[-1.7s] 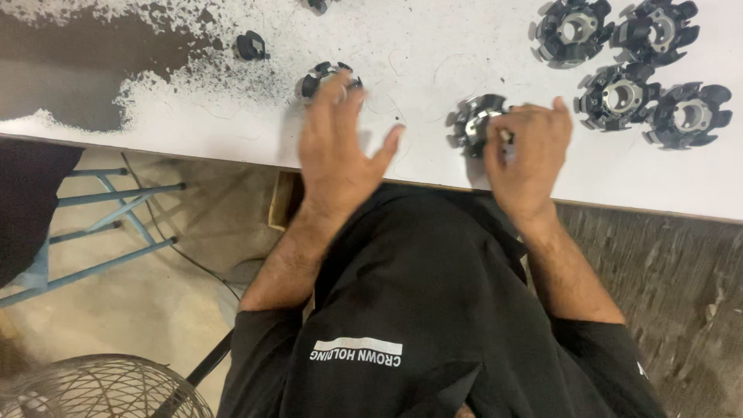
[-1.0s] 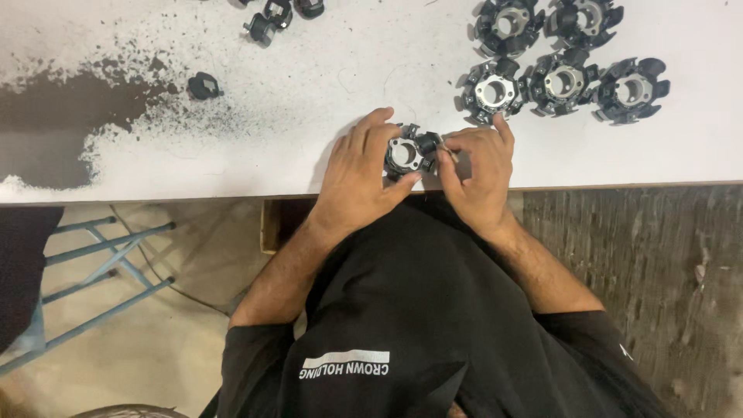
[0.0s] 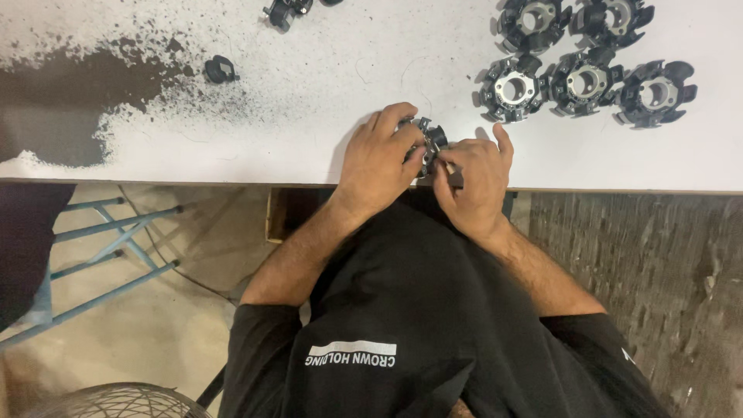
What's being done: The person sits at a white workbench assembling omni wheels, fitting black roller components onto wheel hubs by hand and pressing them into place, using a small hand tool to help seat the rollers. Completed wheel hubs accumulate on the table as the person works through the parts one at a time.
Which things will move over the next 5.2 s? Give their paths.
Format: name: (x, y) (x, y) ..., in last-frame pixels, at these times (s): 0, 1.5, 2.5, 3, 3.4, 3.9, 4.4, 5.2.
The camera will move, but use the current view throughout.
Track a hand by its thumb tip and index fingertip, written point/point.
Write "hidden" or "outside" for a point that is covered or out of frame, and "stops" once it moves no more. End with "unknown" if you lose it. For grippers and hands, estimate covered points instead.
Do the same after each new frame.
black wheel hub with silver center: (418, 147) (418, 146) (412, 153) (417, 156) (418, 157) (420, 157) (450, 119) (536, 12)
black wheel hub with silver center: (656, 94) (656, 94) (656, 94) (656, 94) (656, 94) (656, 94) (656, 94) (589, 82)
small blade with taped handle: (448, 167) (446, 162) (449, 155) (443, 168) (442, 171) (436, 171) (527, 139) (527, 139)
left hand: (422, 152)/(417, 139) (415, 148)/(413, 145) (406, 138)/(408, 127) (410, 147)/(411, 133) (404, 153)/(408, 141) (408, 156)/(409, 143) (472, 155)/(456, 76) (538, 55)/outside
right hand: (440, 163)/(445, 154) (442, 160)/(442, 152) (440, 150)/(445, 144) (433, 163)/(439, 154) (432, 167)/(438, 158) (428, 165)/(430, 157) (565, 134)/(588, 126) (544, 113)/(586, 90)

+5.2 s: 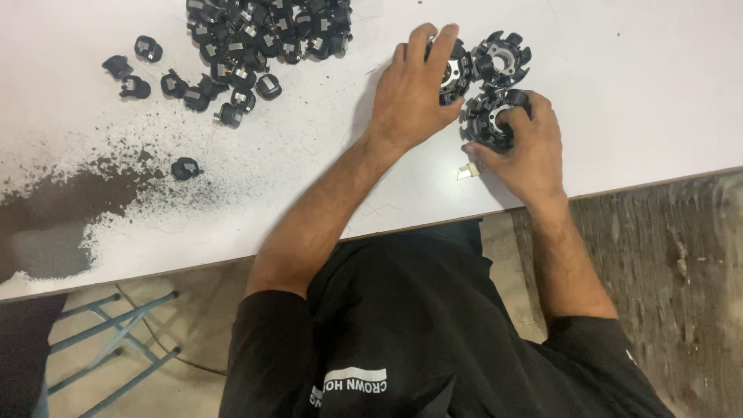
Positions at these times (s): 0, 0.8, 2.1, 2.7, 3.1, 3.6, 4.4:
black wheel hub with silver center: (445, 71) (232, 188) hidden hidden hidden hidden hidden
black wheel hub with silver center: (499, 118) (404, 112) hidden hidden hidden hidden hidden
small blade with taped handle: (468, 171) hidden hidden (551, 159) (526, 152) (462, 160) (459, 167)
left hand: (457, 102)/(447, 28) (257, 205)/(206, 168) (299, 196)/(294, 170) (426, 181)/(414, 128) (269, 206)/(229, 168) unknown
right hand: (478, 147)/(505, 122) (397, 148)/(410, 113) (460, 179)/(464, 164) (536, 162)/(554, 166) (503, 144)/(516, 147) (456, 162)/(456, 155) (455, 173)/(463, 159)

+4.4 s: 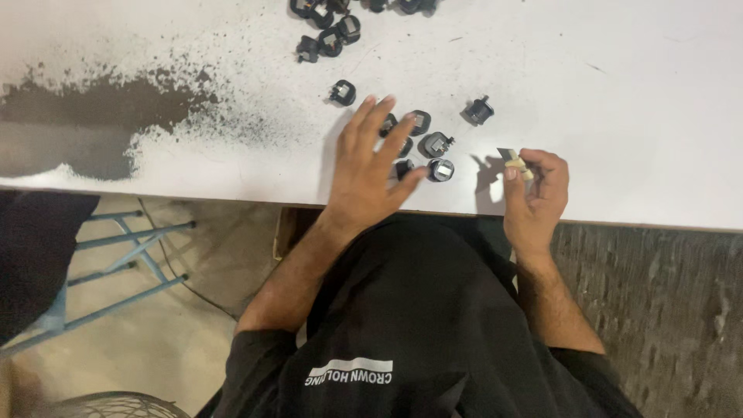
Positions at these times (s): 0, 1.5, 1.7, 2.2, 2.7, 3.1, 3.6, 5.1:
small blade with taped handle: (517, 164) (453, 173) (467, 182) (450, 166) (449, 208) (437, 213) stops
small black roller piece: (441, 171) (435, 187) (430, 184) (427, 186) stops
small black roller piece: (404, 170) (411, 140) stops
small black roller piece: (387, 123) (373, 102) stops
small black roller piece: (402, 146) (391, 120) stops
left hand: (423, 174)/(410, 128) (419, 201)/(424, 188) (420, 205)/(422, 194) (417, 209)/(418, 204) (419, 213)/(412, 200) (416, 206)/(414, 198) stops
right hand: (511, 168)/(524, 156) (435, 207)/(449, 185) (451, 207)/(459, 193) (437, 207)/(441, 178) (446, 215)/(454, 207) (436, 213)/(440, 209) (433, 215)/(438, 212) (433, 222)/(441, 224)

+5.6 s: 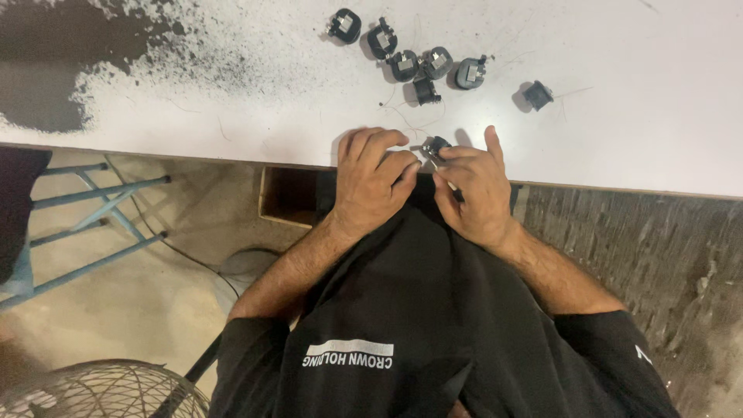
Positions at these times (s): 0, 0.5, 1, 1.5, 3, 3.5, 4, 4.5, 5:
small blade with taped handle: (441, 172) (454, 130) (449, 131) (458, 134) (519, 138) (485, 131) (464, 175) (458, 176) (455, 179)
small black roller piece: (435, 147) (437, 154) (437, 152) (438, 154) (585, 107) stops
small black roller piece: (536, 95) (536, 95) (536, 95) (536, 95) (483, 129) (471, 138) (457, 146) stops
left hand: (413, 167)/(416, 154) (407, 150)/(413, 141) (418, 170)/(421, 158) (415, 161)/(409, 157) (473, 148)/(469, 125) (441, 163)/(457, 140) (434, 163)/(439, 153) (439, 167)/(442, 159) (436, 164)/(436, 156)
right hand: (445, 173)/(446, 173) (432, 168)/(443, 144) (426, 170)/(442, 147) (438, 170)/(446, 153) (514, 165)/(512, 151) (458, 162)/(475, 141) (463, 179)/(471, 170) (454, 175)/(463, 170) (453, 179)/(460, 180)

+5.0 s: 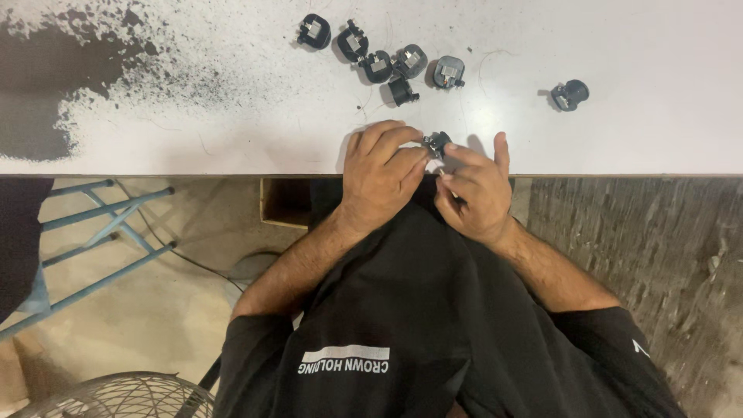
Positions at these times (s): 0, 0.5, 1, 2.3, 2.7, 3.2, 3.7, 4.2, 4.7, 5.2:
small blade with taped handle: (445, 175) (444, 170) (462, 121) (448, 172) (490, 129) (476, 116) (447, 109) (443, 165) stops
small black roller piece: (438, 144) (437, 144) (438, 144) (443, 153) (491, 116) (529, 89) stops
small black roller piece: (448, 72) (448, 72) (448, 72) (448, 72) (447, 72) (449, 133) (434, 139) stops
small black roller piece: (402, 91) (402, 91) (402, 91) (402, 91) (398, 86) (393, 117) (383, 103) stops
left hand: (423, 162)/(422, 154) (417, 161)/(416, 150) (420, 147)/(419, 138) (424, 164)/(418, 160) (436, 128)/(459, 102) (452, 150)/(446, 105) (419, 156)/(415, 139) (419, 156)/(416, 139) (416, 158)/(422, 148) (419, 154)/(417, 145)
right hand: (444, 175)/(450, 176) (446, 171)/(446, 170) (435, 160)/(450, 137) (446, 178)/(450, 170) (485, 145)/(487, 136) (446, 165)/(465, 132) (442, 157)/(437, 126) (442, 168)/(450, 159) (440, 166)/(443, 158) (440, 168)/(443, 163)

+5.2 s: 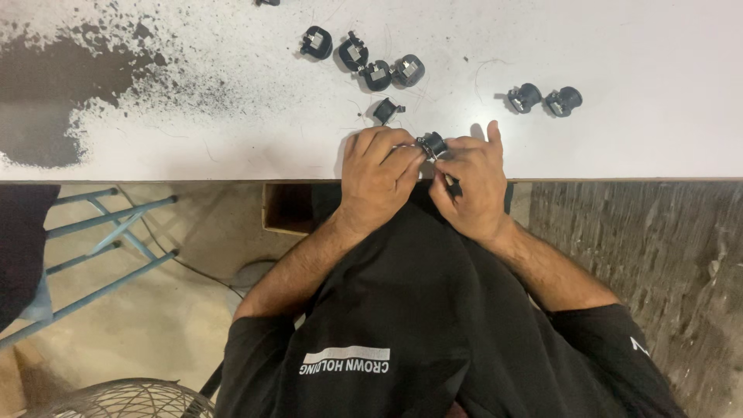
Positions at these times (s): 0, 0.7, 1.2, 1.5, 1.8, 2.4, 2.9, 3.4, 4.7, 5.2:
small blade with taped handle: (443, 173) (440, 166) (454, 126) (451, 128) (452, 128) (452, 167) (446, 168) (485, 133) (451, 131) (437, 170)
small black roller piece: (432, 145) (432, 146) (432, 146) (430, 149) (435, 149) (435, 154) (438, 155) (507, 84) stops
small black roller piece: (385, 110) (385, 110) (385, 110) (385, 110) (385, 110) (385, 110) (385, 110) (388, 112) (427, 150) (424, 149)
left hand: (419, 160)/(417, 151) (415, 163)/(417, 151) (420, 145)/(422, 135) (407, 168)/(413, 155) (424, 158)/(424, 147) (418, 164)/(410, 159) (423, 170)/(416, 166) (392, 133)/(387, 98) (413, 171)/(411, 159) (412, 166)/(411, 156)
right hand: (440, 174)/(443, 169) (440, 170)/(439, 168) (432, 163)/(442, 137) (431, 166)/(443, 141) (432, 170)/(443, 144) (444, 177)/(448, 165) (443, 178)/(448, 170) (484, 148)/(477, 141) (427, 167)/(442, 145) (436, 177)/(442, 169)

